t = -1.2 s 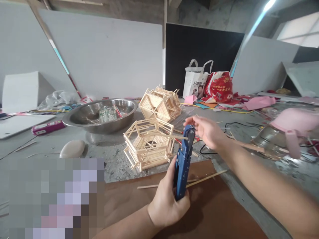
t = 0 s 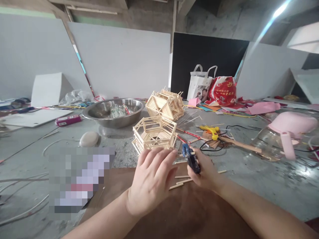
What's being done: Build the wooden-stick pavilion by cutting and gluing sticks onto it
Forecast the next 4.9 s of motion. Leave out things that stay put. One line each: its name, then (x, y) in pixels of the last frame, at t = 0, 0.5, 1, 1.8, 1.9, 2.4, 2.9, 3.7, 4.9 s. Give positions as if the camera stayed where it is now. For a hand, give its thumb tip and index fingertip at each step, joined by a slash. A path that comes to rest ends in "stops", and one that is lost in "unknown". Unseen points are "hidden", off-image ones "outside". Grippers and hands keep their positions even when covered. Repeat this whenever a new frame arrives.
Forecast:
blue pipe cutter: (191, 158) (178, 167) (178, 166) (178, 167) (178, 167) (178, 165) (180, 168) (180, 165) (180, 170)
short wooden stick: (180, 158) (173, 168) (170, 168) (172, 168) (172, 168) (171, 165) (173, 172) (171, 167) (174, 172)
left hand: (172, 170)/(178, 157) (166, 172)/(171, 174) (166, 171)/(171, 174) (172, 174)/(178, 176) (174, 174)/(180, 174) (169, 171)/(173, 174) (177, 175)/(178, 182) (174, 171)/(177, 174) (176, 178)/(171, 189)
right hand: (191, 167)/(187, 155) (187, 175)/(181, 152) (186, 175)/(180, 158) (187, 172)/(182, 158) (187, 173)/(182, 159) (186, 171)/(182, 157) (187, 174)/(182, 159) (189, 172)/(183, 159) (188, 176)/(182, 163)

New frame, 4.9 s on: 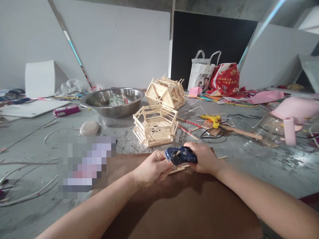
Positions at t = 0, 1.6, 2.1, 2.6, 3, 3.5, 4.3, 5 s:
short wooden stick: (174, 155) (172, 150) (171, 150) (172, 153) (176, 159) (177, 158) (176, 158) (189, 183)
left hand: (177, 161)/(172, 171) (172, 154)/(170, 165) (174, 155)/(173, 166) (177, 156)/(175, 166) (174, 165)/(174, 173) (174, 167)/(175, 173) (174, 162)/(168, 169) (185, 184)/(189, 197)

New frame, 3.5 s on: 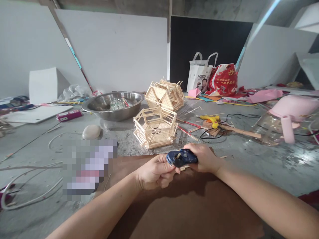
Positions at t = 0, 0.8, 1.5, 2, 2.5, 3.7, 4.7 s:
blue pipe cutter: (182, 157) (181, 158) (182, 161) (181, 145) (182, 147) stops
short wooden stick: (177, 159) (176, 159) (189, 183) (171, 153) (174, 158) hidden (153, 115)
left hand: (174, 167)/(176, 173) (174, 163)/(168, 169) (185, 183)/(190, 197) (174, 159)/(177, 161) (174, 162)/(173, 164) unknown
right hand: (187, 163)/(183, 152) (186, 163)/(181, 148) (187, 163)/(184, 153) (187, 151)/(186, 137) (188, 155)/(185, 136) (186, 156)/(183, 140) (186, 156)/(182, 140)

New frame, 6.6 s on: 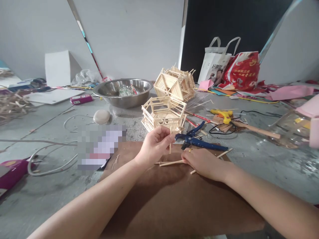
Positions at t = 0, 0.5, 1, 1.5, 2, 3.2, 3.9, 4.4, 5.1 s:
blue pipe cutter: (193, 139) (193, 139) (193, 139) (193, 139) (193, 139) (217, 116) (220, 120) (202, 129) (189, 138)
short wooden stick: (171, 143) (170, 145) (176, 144) (180, 144) (180, 143) (178, 141) (179, 139) (174, 135) (173, 136)
short wooden stick: (172, 163) (175, 160) (183, 142) (182, 143) (183, 142) (180, 141) (181, 142) (177, 134) (180, 136)
left hand: (176, 135)/(171, 138) (175, 137)/(171, 140) (180, 140)/(175, 142) (184, 146)/(183, 146) (184, 147)/(185, 150) (181, 148)/(185, 149) (185, 148)/(186, 152) (174, 140)/(170, 149) (171, 143)/(173, 144)
right hand: (187, 160)/(186, 164) (188, 156)/(187, 159) (186, 150)/(184, 151) (183, 152)/(181, 154) (191, 147)/(190, 145) (217, 126)/(219, 127) (213, 140)/(206, 133) (202, 140)/(200, 126) (193, 145)/(194, 133)

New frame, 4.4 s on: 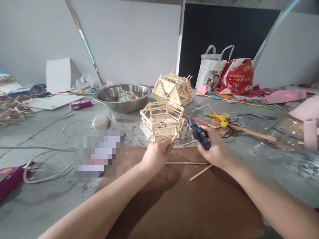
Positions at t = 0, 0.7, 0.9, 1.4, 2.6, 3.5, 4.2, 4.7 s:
blue pipe cutter: (199, 134) (187, 143) (187, 143) (188, 142) (191, 138) (194, 140) stops
short wooden stick: (175, 138) (178, 140) (179, 140) (180, 140) (178, 140) (185, 138) stops
left hand: (172, 145)/(169, 153) (170, 147)/(171, 149) (170, 148)/(171, 147) (171, 148)/(170, 151) (175, 145)/(175, 149) (179, 142)/(174, 151) (180, 143)/(175, 151) (180, 143)/(177, 150)
right hand: (200, 144)/(198, 130) (191, 150)/(192, 137) (191, 150)/(192, 138) (192, 149)/(193, 139) (196, 148)/(195, 141) (195, 148)/(194, 135) (196, 148)/(194, 136) (197, 149)/(195, 140)

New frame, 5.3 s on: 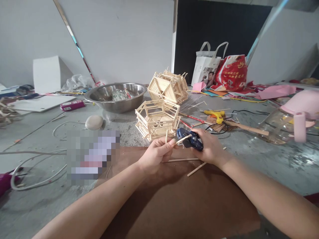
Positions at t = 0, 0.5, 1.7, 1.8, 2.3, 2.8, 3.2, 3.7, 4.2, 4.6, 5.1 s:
short wooden stick: (166, 137) (167, 138) (164, 139) (164, 139) (169, 143) (172, 145) (171, 140) (170, 141) (169, 140) stops
left hand: (175, 142)/(175, 149) (175, 142)/(175, 151) (176, 144)/(174, 150) (177, 145)/(173, 151) (175, 143)/(173, 149) (172, 144)/(177, 143) (179, 143)/(178, 152) (179, 146)/(179, 155) (177, 146)/(177, 156) (176, 145)/(176, 153) (176, 143)/(175, 150)
right hand: (192, 147)/(190, 132) (193, 148)/(191, 136) (191, 150)/(188, 135) (191, 150)/(188, 135) (190, 147)/(189, 133) (190, 148)/(187, 133) (191, 146)/(188, 132) (191, 149)/(188, 135) (191, 150)/(190, 138) stops

